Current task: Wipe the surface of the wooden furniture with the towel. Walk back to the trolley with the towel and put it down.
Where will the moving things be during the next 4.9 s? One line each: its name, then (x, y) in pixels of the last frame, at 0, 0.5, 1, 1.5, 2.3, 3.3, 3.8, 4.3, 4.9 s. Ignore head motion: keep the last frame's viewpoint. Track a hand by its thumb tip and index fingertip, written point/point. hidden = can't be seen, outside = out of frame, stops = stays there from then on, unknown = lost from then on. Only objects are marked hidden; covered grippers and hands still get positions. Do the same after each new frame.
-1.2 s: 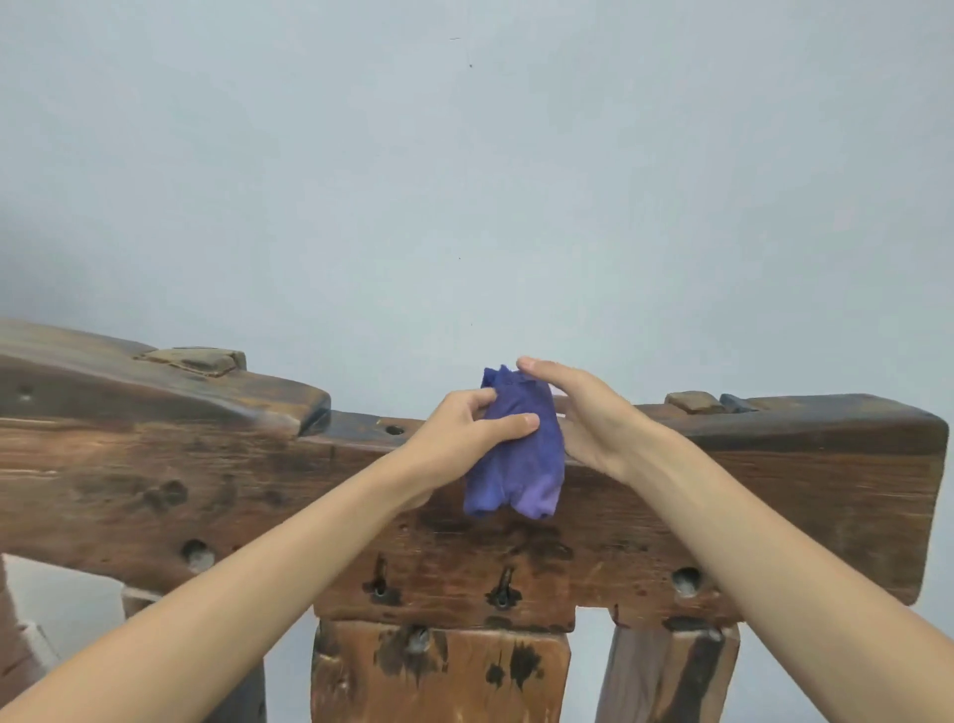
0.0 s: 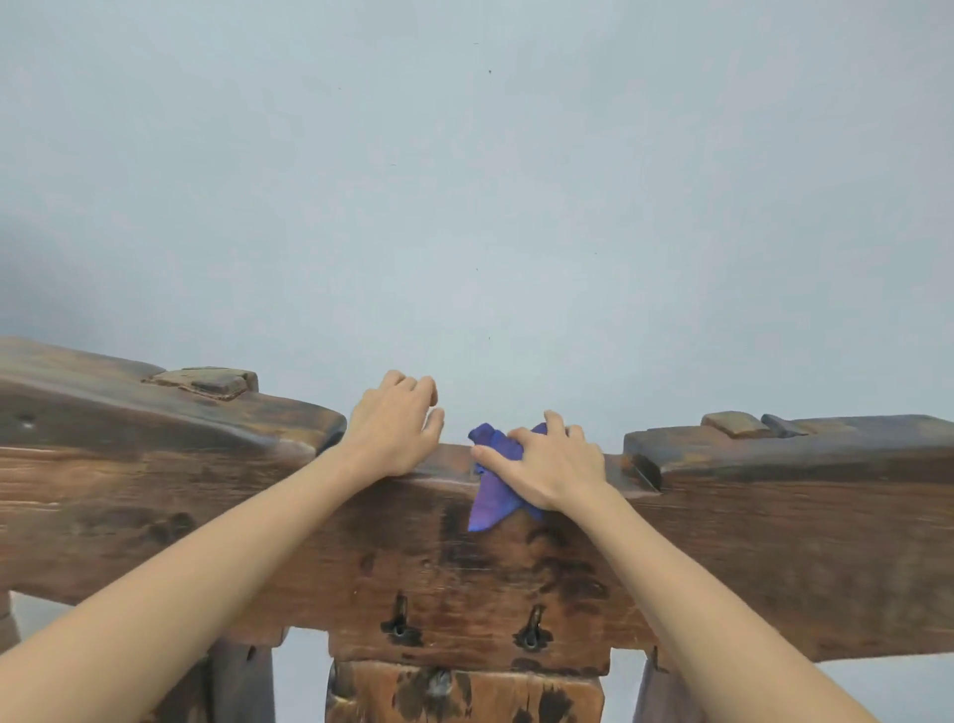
purple towel: (501, 477) (538, 456) (560, 472) (480, 523) (583, 525) outside outside outside outside
left hand: (438, 405)/(427, 406) (358, 368)/(368, 396) (366, 393)/(336, 426) (480, 541)/(471, 483) (522, 465)/(558, 449) (630, 572)/(554, 566) (507, 695)/(440, 679) outside outside
right hand: (477, 447)/(506, 450) (559, 432)/(564, 445) (565, 453)/(555, 448) (510, 464)/(500, 510) (662, 466)/(636, 503) outside/(564, 683) (692, 722)/outside outside outside

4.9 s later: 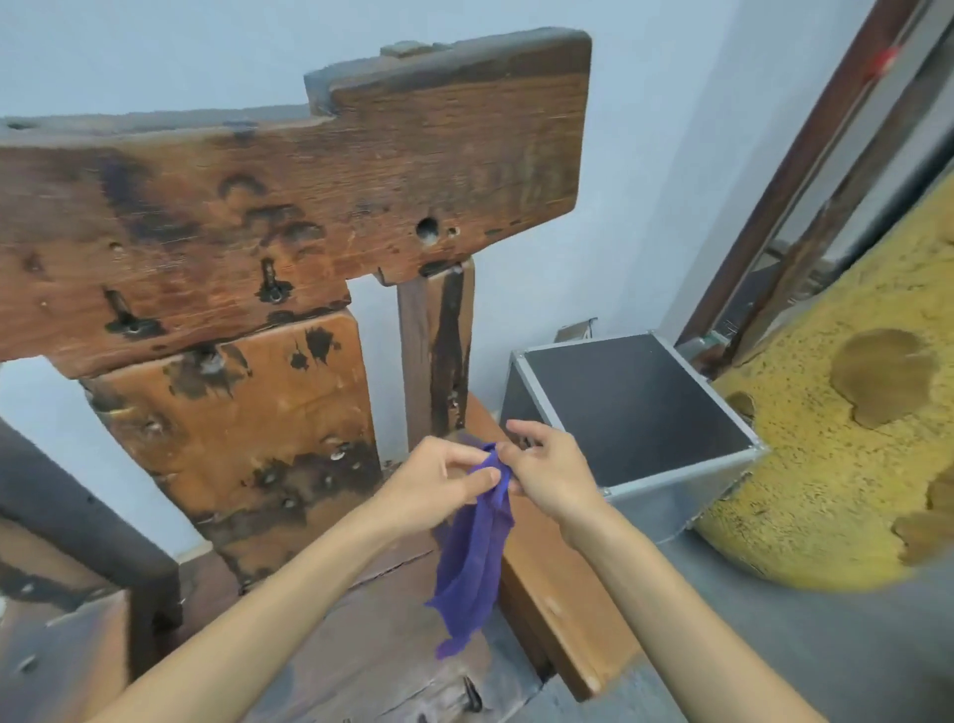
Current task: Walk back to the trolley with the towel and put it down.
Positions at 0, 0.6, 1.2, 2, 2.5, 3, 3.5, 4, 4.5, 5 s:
purple towel: (474, 552) (829, 569) outside outside outside outside outside outside outside outside
left hand: (496, 471)/(509, 481) (874, 515)/(884, 531) outside outside outside outside outside outside outside outside
right hand: (502, 448)/(494, 436) (867, 592)/(863, 590) outside outside outside outside outside outside outside outside

